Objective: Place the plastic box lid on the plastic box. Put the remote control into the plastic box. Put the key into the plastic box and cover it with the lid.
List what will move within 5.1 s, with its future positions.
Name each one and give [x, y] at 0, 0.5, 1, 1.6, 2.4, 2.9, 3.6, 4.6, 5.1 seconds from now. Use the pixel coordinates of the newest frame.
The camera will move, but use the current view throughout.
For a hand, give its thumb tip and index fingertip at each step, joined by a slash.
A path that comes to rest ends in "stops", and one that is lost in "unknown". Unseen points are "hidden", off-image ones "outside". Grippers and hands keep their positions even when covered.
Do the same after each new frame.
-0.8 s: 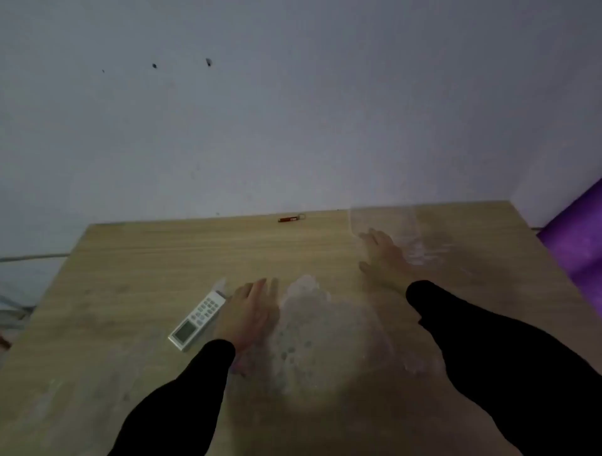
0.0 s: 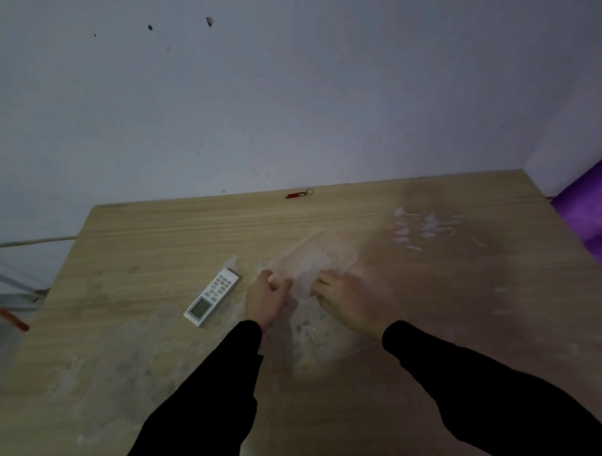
clear plastic box: [313, 264] [297, 298] [291, 308] [290, 308] [296, 294] stops
clear plastic lid: [350, 315] [372, 307] [390, 292] [391, 293] [391, 293] [391, 293] [391, 293] [394, 292] [373, 250]
white remote control: [213, 296] [213, 296] [213, 296] [217, 284] [285, 283] stops
red key with ring: [298, 194] [298, 194] [298, 194] [298, 194] [298, 194] [298, 194] [288, 253] [281, 317] hidden
left hand: [293, 279]/[280, 275] [252, 311]/[256, 306] [241, 310]/[241, 308] [212, 307]/[206, 294] [261, 301]/[268, 278] [272, 288]/[264, 262] [283, 272]/[274, 247] [271, 295]/[277, 290] [285, 308]/[289, 301]
right hand: [323, 298]/[316, 295] [359, 341]/[352, 324] [377, 318]/[384, 296] [336, 323]/[331, 322] [339, 284]/[334, 273] [309, 212]/[302, 193] [298, 257]/[286, 253] [346, 300]/[356, 292] [374, 266]/[372, 269]

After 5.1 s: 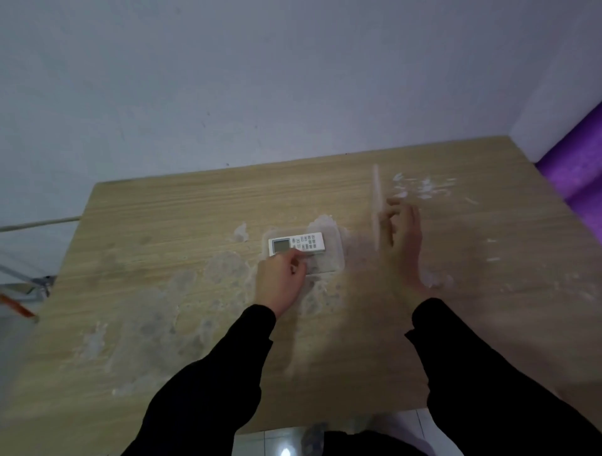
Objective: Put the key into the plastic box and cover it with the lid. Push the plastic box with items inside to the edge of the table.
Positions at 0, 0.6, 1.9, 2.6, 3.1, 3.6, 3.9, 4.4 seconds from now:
clear plastic box: [304, 252] [300, 252] [306, 254] [303, 251] [298, 251] [235, 243] [159, 221] [127, 189]
clear plastic lid: [378, 207] [300, 247] [303, 255] [302, 255] [299, 253] [243, 245] [168, 223] [135, 191]
white remote control: [296, 244] [296, 244] [296, 244] [296, 244] [296, 244] [230, 235] [157, 216] [125, 184]
red key with ring: hidden hidden hidden hidden hidden [221, 258] [152, 234] [119, 200]
left hand: [303, 260]/[304, 255] [266, 260]/[256, 247] [301, 249]/[280, 226] [302, 251]/[289, 221] [305, 260]/[299, 248] [216, 269]/[220, 254] [140, 252]/[146, 242] [126, 225]/[107, 198]
right hand: [386, 212]/[383, 216] [342, 263]/[341, 246] [314, 254]/[326, 223] [307, 260]/[308, 229] [307, 260]/[310, 238] [245, 266]/[247, 260] [192, 260]/[177, 238] [158, 230]/[139, 200]

